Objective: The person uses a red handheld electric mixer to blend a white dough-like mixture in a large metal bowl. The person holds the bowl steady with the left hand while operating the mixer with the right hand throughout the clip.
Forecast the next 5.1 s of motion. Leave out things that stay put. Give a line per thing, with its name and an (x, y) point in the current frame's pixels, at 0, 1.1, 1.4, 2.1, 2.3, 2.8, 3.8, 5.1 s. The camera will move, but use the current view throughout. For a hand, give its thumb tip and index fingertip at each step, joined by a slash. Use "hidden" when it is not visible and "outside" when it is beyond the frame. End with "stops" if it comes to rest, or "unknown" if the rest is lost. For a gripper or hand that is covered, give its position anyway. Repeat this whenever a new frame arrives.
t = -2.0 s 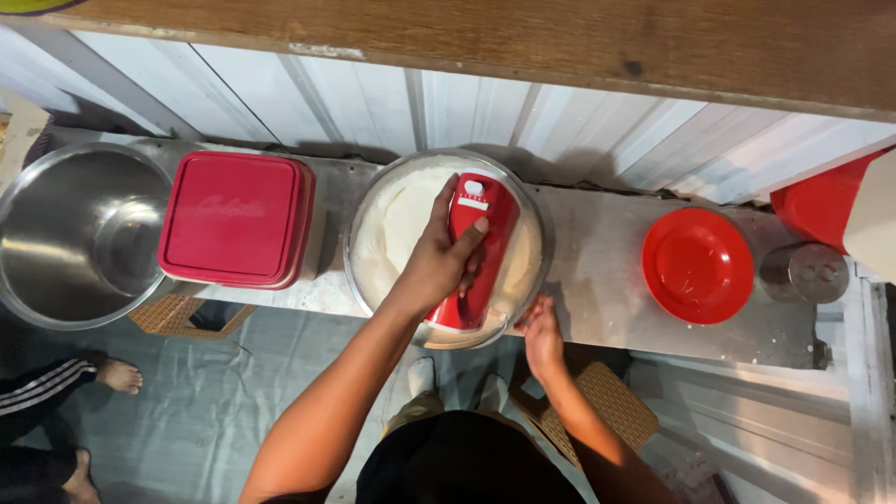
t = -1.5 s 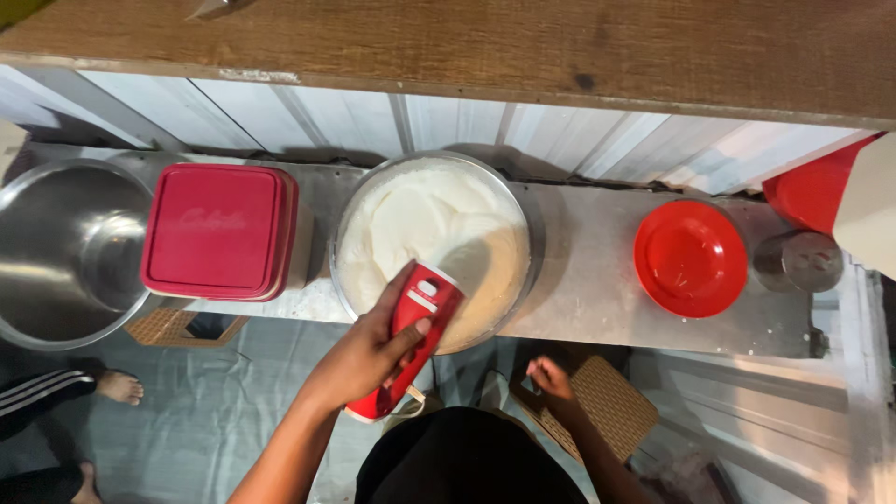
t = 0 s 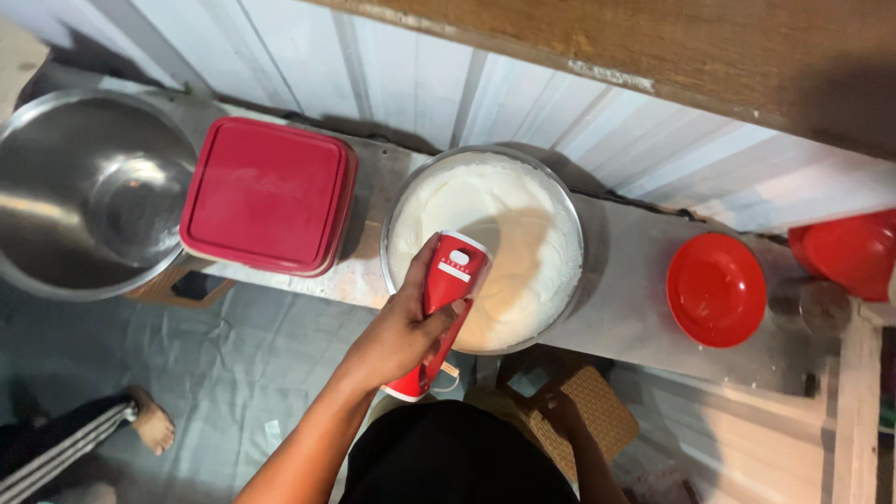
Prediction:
red handheld electric mixer: (438, 312) (477, 322) (460, 288) (520, 267) (482, 219) (499, 213) (525, 242) (411, 294)
left hand: (457, 315)/(430, 239) (516, 309)/(465, 248) (509, 325)/(483, 246) (561, 282)/(539, 213) (533, 250)/(501, 191) (549, 240)/(525, 176) (560, 256)/(542, 199) (453, 302)/(415, 235)
right hand: (530, 399)/(533, 385) (556, 388)/(553, 386) (543, 404)/(540, 402) (547, 392)/(543, 391) (547, 390)/(547, 386) (562, 382)/(558, 370) (572, 394)/(570, 389) (553, 369)/(554, 367)

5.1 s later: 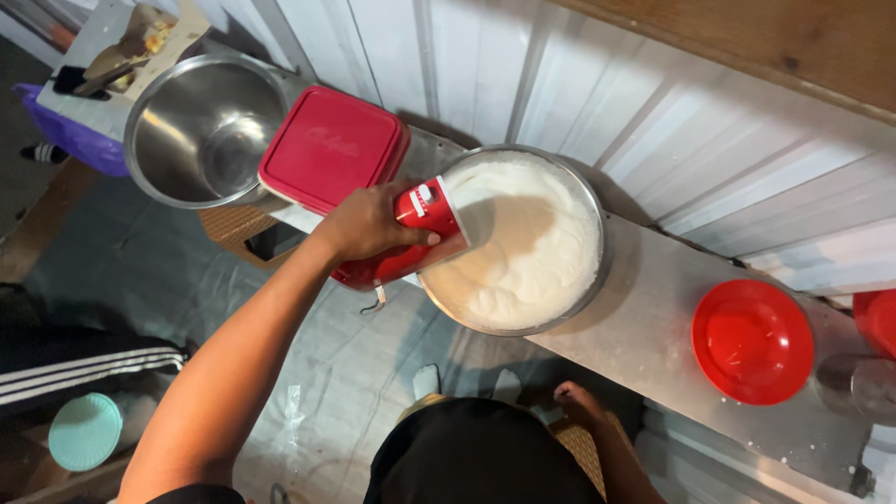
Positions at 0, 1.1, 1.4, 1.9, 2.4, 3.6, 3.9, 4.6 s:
red handheld electric mixer: (402, 232) (446, 276) (500, 263) (513, 188) (430, 199) (479, 180) (451, 212) (455, 228)
left hand: (434, 245)/(419, 188) (488, 307)/(481, 234) (542, 291)/(530, 221) (543, 198)/(535, 139) (460, 211)/(451, 153) (523, 197)/(509, 138) (494, 237)/(484, 179) (486, 251)/(486, 202)
right hand: (547, 390)/(549, 389) (550, 406)/(545, 395) (556, 412)/(555, 404) (575, 409)/(572, 406) (548, 401)/(544, 387) (562, 418)/(564, 410) (557, 394)/(554, 391) (540, 388)/(545, 394)

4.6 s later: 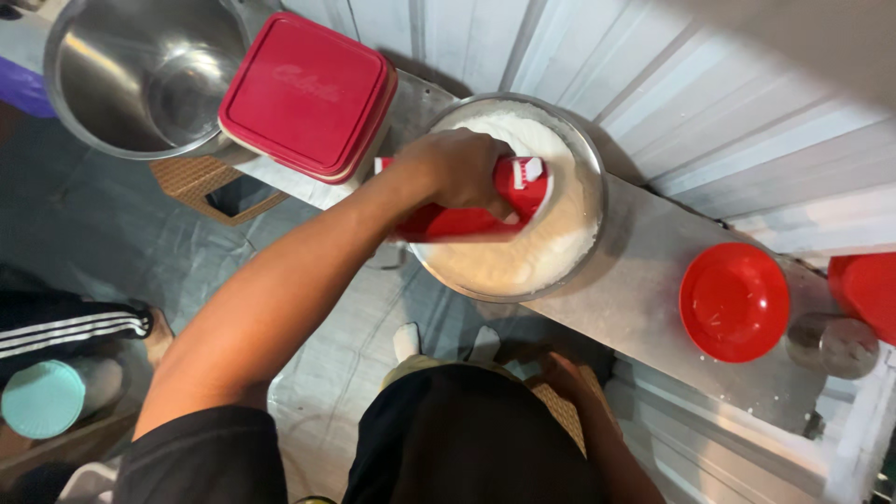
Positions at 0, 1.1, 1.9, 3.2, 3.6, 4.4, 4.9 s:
red handheld electric mixer: (472, 199) (562, 180) (447, 157) (461, 209) (444, 158) (503, 211) (537, 193)
left hand: (508, 227)/(506, 169) (606, 187)/(586, 127) (482, 166)/(468, 107) (503, 228)/(489, 161) (477, 165)/(463, 109) (543, 235)/(534, 164) (580, 206)/(567, 140)
right hand: (533, 354)/(536, 360) (542, 366)/(546, 351) (508, 357)/(507, 350) (540, 363)/(542, 356) (534, 353)/(532, 350) (544, 422)/(543, 412) (548, 359)/(543, 363)

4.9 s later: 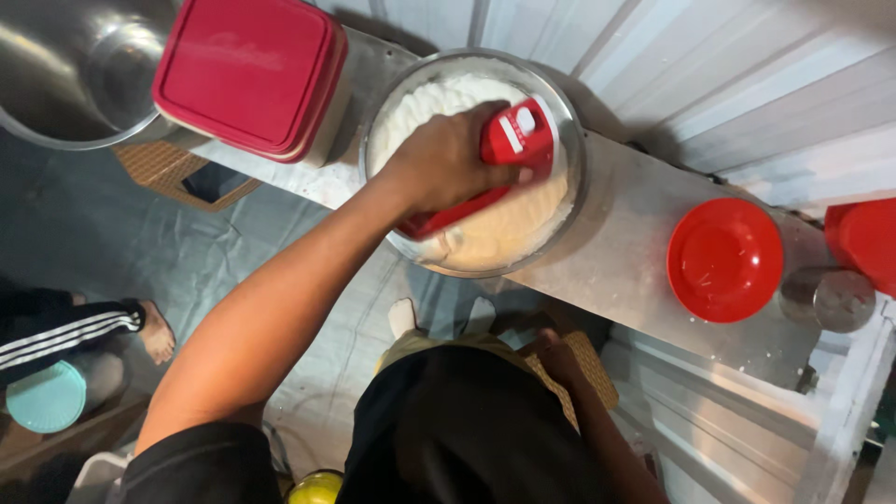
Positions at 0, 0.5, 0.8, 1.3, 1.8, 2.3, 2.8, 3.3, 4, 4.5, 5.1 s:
red handheld electric mixer: (482, 168) (436, 204) (485, 146) (443, 192) (335, 163) (336, 215) (408, 226) (496, 196) (509, 127) (386, 177) (401, 146)
left hand: (527, 178)/(509, 104) (482, 226)/(464, 157) (524, 160)/(507, 84) (486, 213)/(479, 140) (374, 173)/(353, 96) (369, 246)/(351, 160) (441, 264)/(425, 180) (529, 220)/(512, 137) (543, 129)/(517, 64) (423, 182)/(397, 110) (443, 147)/(410, 76)
right hand: (536, 328)/(533, 332) (549, 358)/(548, 349) (549, 348)/(548, 336) (539, 341)/(539, 328) (530, 350)/(531, 337) (518, 339)/(519, 326) (530, 345)/(531, 332) (545, 349)/(547, 339) (538, 336)/(539, 328) (535, 352)/(536, 344) (544, 356)/(545, 347)

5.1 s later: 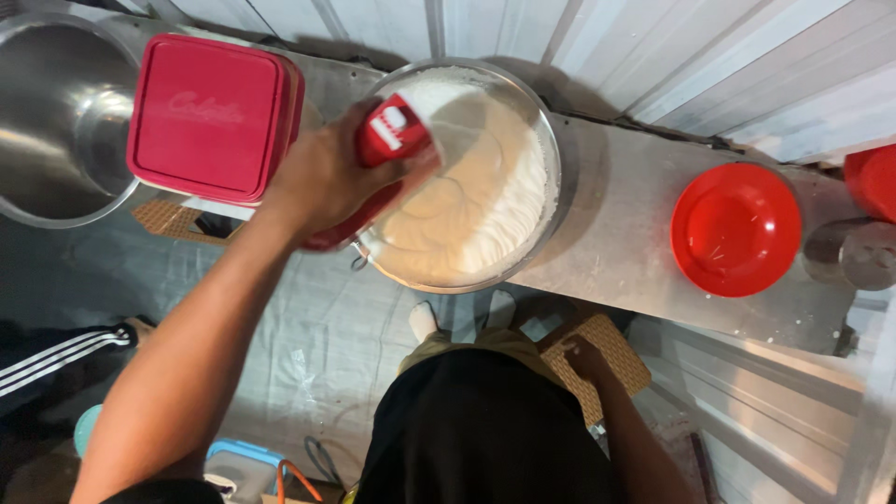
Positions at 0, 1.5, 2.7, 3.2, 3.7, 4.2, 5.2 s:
red handheld electric mixer: (368, 171) (393, 258) (374, 143) (406, 122) (414, 143) (481, 161) (453, 188)
left hand: (411, 167)/(370, 96) (428, 291)/(399, 205) (430, 172)/(406, 91) (463, 163)/(444, 61) (464, 172)/(437, 81) (518, 154)/(480, 103) (469, 151)/(425, 97)
right hand: (561, 349)/(562, 339) (555, 325)/(555, 318) (549, 327)/(549, 326) (538, 323)/(532, 320) (589, 177)/(576, 173) (564, 219)/(557, 210) (564, 220)/(541, 206)

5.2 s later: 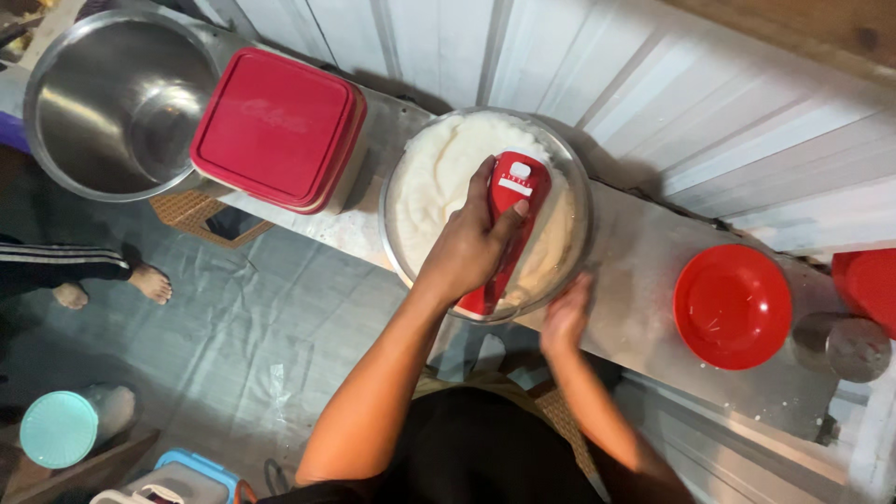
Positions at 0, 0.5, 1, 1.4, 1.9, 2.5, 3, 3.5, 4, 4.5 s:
red handheld electric mixer: (503, 232) (508, 271) (525, 247) (491, 288) (526, 209) (482, 277) (507, 192) (453, 287) (509, 200) (457, 266)
metal bowl of white mixture: (484, 214) (477, 210) (485, 214) (484, 213) (479, 213) (482, 210) (472, 213) (479, 216) (465, 209) (474, 209)
left hand: (525, 202)/(487, 150) (533, 249)/(509, 190) (552, 227)/(530, 174) (521, 275)/(508, 215) (548, 180)/(514, 134) (518, 263)/(504, 197) (519, 158)/(481, 116) (480, 277)/(470, 217) (522, 165)/(494, 125) (487, 251)/(475, 188)
right hand: (580, 274)/(558, 258) (570, 280)/(563, 269) (621, 243)/(601, 230) (602, 236)/(590, 227) (549, 309)/(526, 307) (592, 246)/(586, 238) (562, 298)/(541, 292) (593, 211)/(580, 209) (508, 330)/(496, 327) (599, 183)/(583, 182)

